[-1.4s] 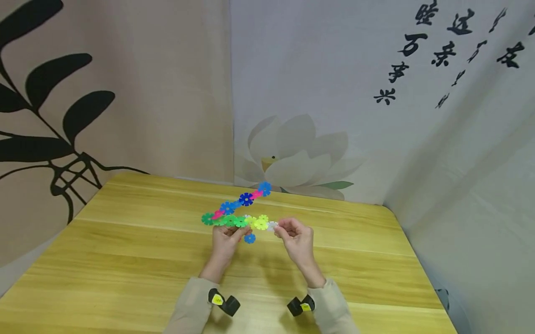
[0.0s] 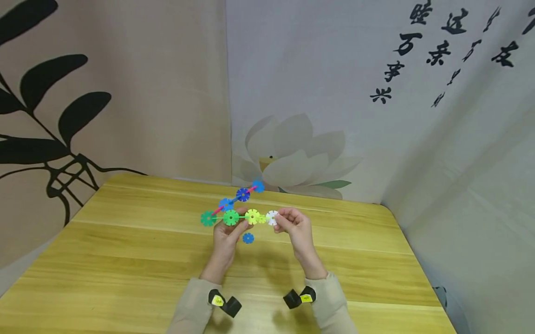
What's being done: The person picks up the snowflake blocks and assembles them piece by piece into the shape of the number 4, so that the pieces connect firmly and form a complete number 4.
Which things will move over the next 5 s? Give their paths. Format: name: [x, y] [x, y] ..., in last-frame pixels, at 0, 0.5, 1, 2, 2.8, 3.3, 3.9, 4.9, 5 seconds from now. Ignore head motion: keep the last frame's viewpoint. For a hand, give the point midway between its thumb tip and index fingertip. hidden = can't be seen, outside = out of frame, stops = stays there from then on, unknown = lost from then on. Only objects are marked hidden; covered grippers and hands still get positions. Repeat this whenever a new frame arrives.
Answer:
white snowflake block: [272, 218] [269, 218] [268, 215] [261, 211] stops
yellow snowflake block: hidden hidden [260, 221] [260, 220] [263, 226] [256, 227] [252, 217] [249, 219] [249, 220]
left hand: [243, 216] [243, 219] [241, 215] [232, 213] [233, 214] stops
right hand: [271, 215] [269, 215] [269, 212] [257, 221] [261, 224] [256, 227] [251, 224] [247, 227] [247, 227]

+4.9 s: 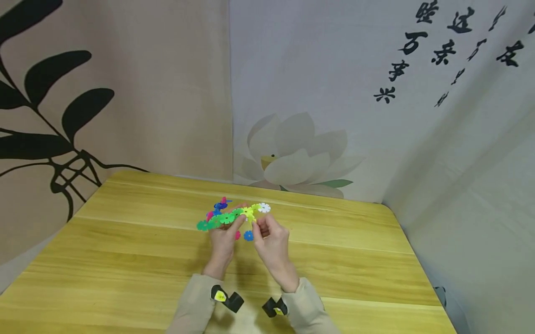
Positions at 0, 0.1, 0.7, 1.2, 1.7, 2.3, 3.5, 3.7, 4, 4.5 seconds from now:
white snowflake block: [264, 208] [264, 208] [270, 211] [267, 209] [268, 208] [267, 205] [268, 205] [267, 201] [261, 198] [257, 199]
left hand: [239, 210] [240, 210] [242, 212] [242, 209] [244, 211] [246, 207] [245, 207] [244, 202] [238, 201] [233, 201]
right hand: [250, 225] [249, 225] [258, 222] [257, 221] [257, 222] [256, 224] [254, 222] [256, 218] [252, 227] [244, 234]

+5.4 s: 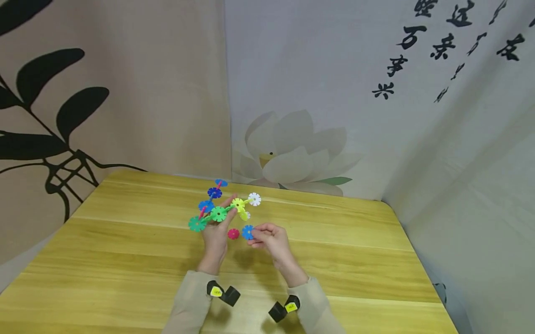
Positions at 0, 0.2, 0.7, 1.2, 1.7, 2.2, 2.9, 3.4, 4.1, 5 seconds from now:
multicolored snowflake block assembly: [219, 211] [219, 211] [219, 211] [219, 210] [222, 210] [222, 206] [222, 200] [224, 196] [226, 202] [230, 202]
white snowflake block: [254, 199] [254, 200] [255, 199] [258, 200] [257, 195] [258, 190] [262, 187] [265, 190] [266, 190] [270, 188]
yellow snowflake block: [243, 214] [243, 214] [243, 214] [243, 213] [245, 211] [245, 207] [245, 205] [246, 206] [249, 208] [254, 207]
blue snowflake block: [248, 232] [250, 229] [249, 227] [246, 227] [247, 224] [247, 220] [247, 217] [248, 217] [251, 219] [257, 217]
left hand: [230, 201] [230, 201] [230, 202] [231, 202] [234, 200] [236, 197] [232, 196] [236, 198] [241, 202] [246, 204]
right hand: [246, 231] [249, 229] [248, 227] [243, 227] [246, 226] [246, 221] [247, 218] [247, 218] [250, 220] [254, 217]

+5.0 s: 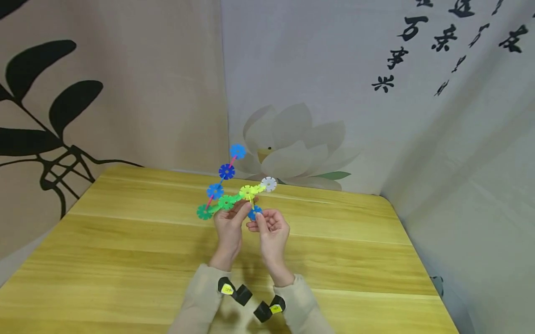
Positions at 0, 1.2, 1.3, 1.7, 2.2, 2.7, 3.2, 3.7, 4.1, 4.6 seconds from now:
white snowflake block: [268, 184] [263, 185] [263, 184] [269, 189] [273, 186] [272, 188] [266, 190] [264, 193] stops
yellow snowflake block: [252, 203] [250, 206] [250, 206] [252, 204] [255, 201] [251, 202] [245, 202] [243, 204] stops
blue snowflake block: [255, 213] [255, 216] [255, 216] [253, 215] [257, 212] [252, 212] [245, 212] [242, 214] stops
right hand: [252, 213] [253, 216] [253, 216] [250, 215] [255, 211] [251, 213] [248, 214] [230, 225] [228, 223] [233, 229]

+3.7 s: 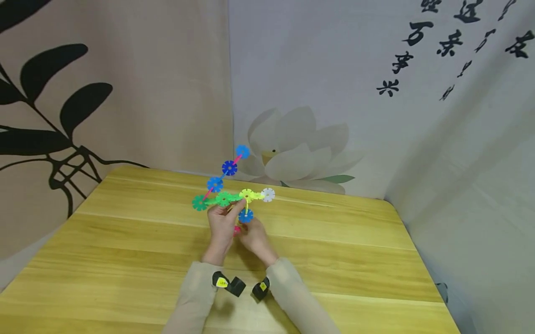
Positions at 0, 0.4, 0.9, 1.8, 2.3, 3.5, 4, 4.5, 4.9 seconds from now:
pink snowflake block: [237, 230] [238, 227] [240, 229] [277, 188] [259, 190] [254, 194] [252, 194] [242, 190] [239, 189]
right hand: [234, 226] [231, 224] [236, 231] [276, 185] [257, 185] [246, 193] [244, 195] [256, 195] [246, 209]

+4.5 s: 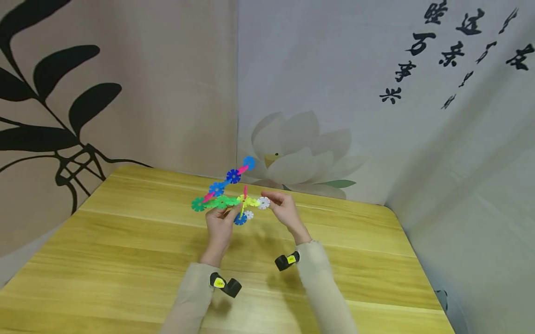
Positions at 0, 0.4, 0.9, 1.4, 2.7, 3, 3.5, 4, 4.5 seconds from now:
multicolored snowflake block assembly: [225, 199] [222, 197] [221, 196] [222, 197] [233, 202] [234, 202] [232, 204] [234, 201] [237, 204]
white snowflake block: [263, 202] [261, 200] [260, 199] [260, 199] [270, 209] [271, 211] [270, 211] [271, 213] [275, 207]
yellow snowflake block: [242, 211] [240, 208] [239, 208] [240, 208] [250, 214] [251, 215] [249, 216] [250, 216] [253, 217]
blue snowflake block: [241, 219] [238, 217] [237, 217] [237, 217] [247, 224] [247, 224] [246, 224] [246, 225] [251, 226]
pink snowflake block: [245, 191] [242, 190] [242, 189] [243, 189] [254, 197] stops
white snowflake block: [248, 215] [248, 215] [248, 213] [256, 216] [261, 184] stops
left hand: [237, 202] [234, 201] [233, 200] [234, 201] [244, 210] stops
right hand: [258, 197] [248, 210] [244, 214] [252, 214] [260, 180] [259, 181] [254, 184] [257, 184] [260, 206]

